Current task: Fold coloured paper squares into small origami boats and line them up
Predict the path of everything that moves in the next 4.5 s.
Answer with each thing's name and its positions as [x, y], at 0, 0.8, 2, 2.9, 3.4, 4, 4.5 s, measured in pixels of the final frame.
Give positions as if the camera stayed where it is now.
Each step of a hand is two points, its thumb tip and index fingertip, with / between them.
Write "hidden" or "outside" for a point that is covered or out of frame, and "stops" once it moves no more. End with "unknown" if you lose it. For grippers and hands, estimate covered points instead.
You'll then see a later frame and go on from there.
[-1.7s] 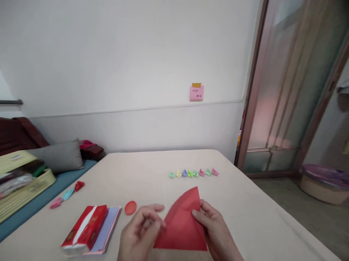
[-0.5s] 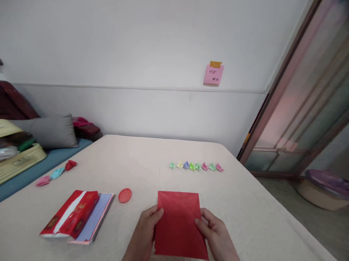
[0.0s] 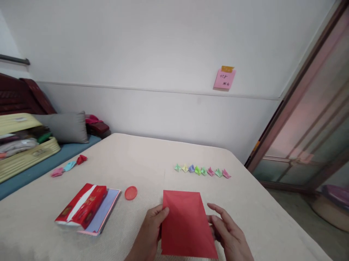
red origami paper square: [185, 223] [188, 210] [182, 210] [182, 216] [183, 216] [191, 233] [192, 219]
left hand: [171, 206]/[178, 210] [171, 207]/[176, 211] [165, 203]/[173, 204] [185, 224]/[190, 224] [185, 231]/[189, 231] [187, 241]/[193, 235] [183, 223]/[181, 209]
right hand: [212, 212]/[206, 207] [206, 221]/[206, 228] [196, 231]/[193, 220] [196, 220]/[201, 233] [196, 220]/[202, 224] [199, 236]/[195, 216] [188, 232]/[191, 231]

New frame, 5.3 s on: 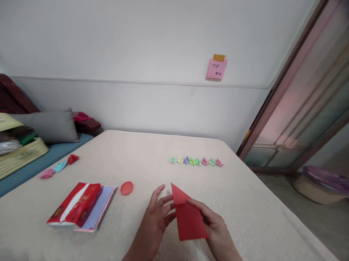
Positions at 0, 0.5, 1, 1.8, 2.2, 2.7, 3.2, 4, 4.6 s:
red origami paper square: [188, 217] [184, 213] [185, 210] [184, 211] [183, 211] [183, 207] [189, 204] [188, 212] [186, 207]
left hand: [170, 204]/[167, 187] [179, 213]/[179, 195] [181, 228]/[188, 209] [179, 218]/[182, 208] [179, 217]/[181, 206] [183, 218]/[176, 197] [180, 223]/[184, 225] [182, 216]/[181, 211] [180, 219]/[183, 215]
right hand: [191, 218]/[187, 203] [190, 217]/[186, 200] [195, 220]/[196, 221] [189, 215]/[194, 206] [191, 211]/[194, 206] [192, 210]/[195, 204] [194, 208]/[192, 216] [194, 207]/[193, 211] [193, 206]/[195, 214]

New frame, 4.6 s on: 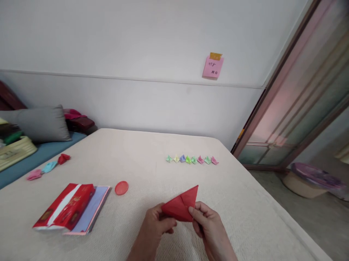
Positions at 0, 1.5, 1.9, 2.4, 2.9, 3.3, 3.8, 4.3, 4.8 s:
red origami paper square: [182, 206] [177, 205] [181, 211] [188, 210] [186, 220] [184, 223] [180, 216] [187, 223] [183, 235]
left hand: [176, 218]/[179, 214] [175, 210]/[178, 213] [176, 214]/[178, 211] [172, 212]/[165, 199] [175, 220]/[180, 215] [174, 222]/[180, 218] [172, 217]/[181, 218] [174, 225]/[180, 225] [178, 229]/[186, 223]
right hand: [189, 204]/[190, 213] [179, 213]/[181, 210] [176, 220]/[178, 224] [182, 211]/[182, 215] [180, 217]/[178, 218] [180, 217]/[177, 216] [188, 211]/[179, 203] [194, 222]/[186, 223] [186, 222]/[176, 224]

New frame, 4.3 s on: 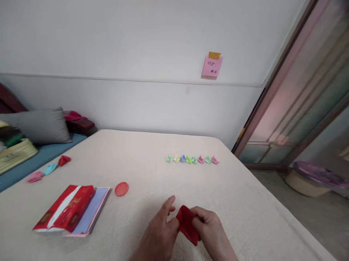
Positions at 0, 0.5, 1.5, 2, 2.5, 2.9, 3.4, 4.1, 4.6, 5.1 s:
red origami paper square: [187, 224] [183, 236] [178, 217] [179, 220] [178, 220] [180, 231] [180, 221] [180, 220] [182, 220] [181, 217]
left hand: [174, 226]/[181, 226] [178, 231]/[186, 224] [176, 214]/[176, 213] [176, 218]/[177, 212] [177, 220]/[180, 220] [180, 235]/[188, 237] [176, 219]/[180, 222] [175, 216]/[182, 212] [172, 222]/[181, 224] [168, 222]/[177, 226]
right hand: [195, 223]/[186, 224] [186, 222]/[176, 225] [187, 219]/[183, 215] [186, 220]/[184, 214] [184, 226]/[180, 203] [184, 235]/[179, 219] [186, 220]/[194, 228] [185, 215]/[187, 222] [193, 222]/[188, 221] [195, 227]/[186, 227]

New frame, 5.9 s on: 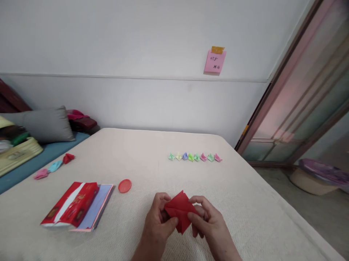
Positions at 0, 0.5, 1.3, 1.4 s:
left hand: [178, 217]/[170, 203] [176, 215]/[168, 194] [177, 209]/[176, 214] [176, 207]/[176, 216]
right hand: [188, 211]/[188, 205] [181, 217]/[181, 212] [181, 213]/[181, 220] [181, 214]/[182, 221]

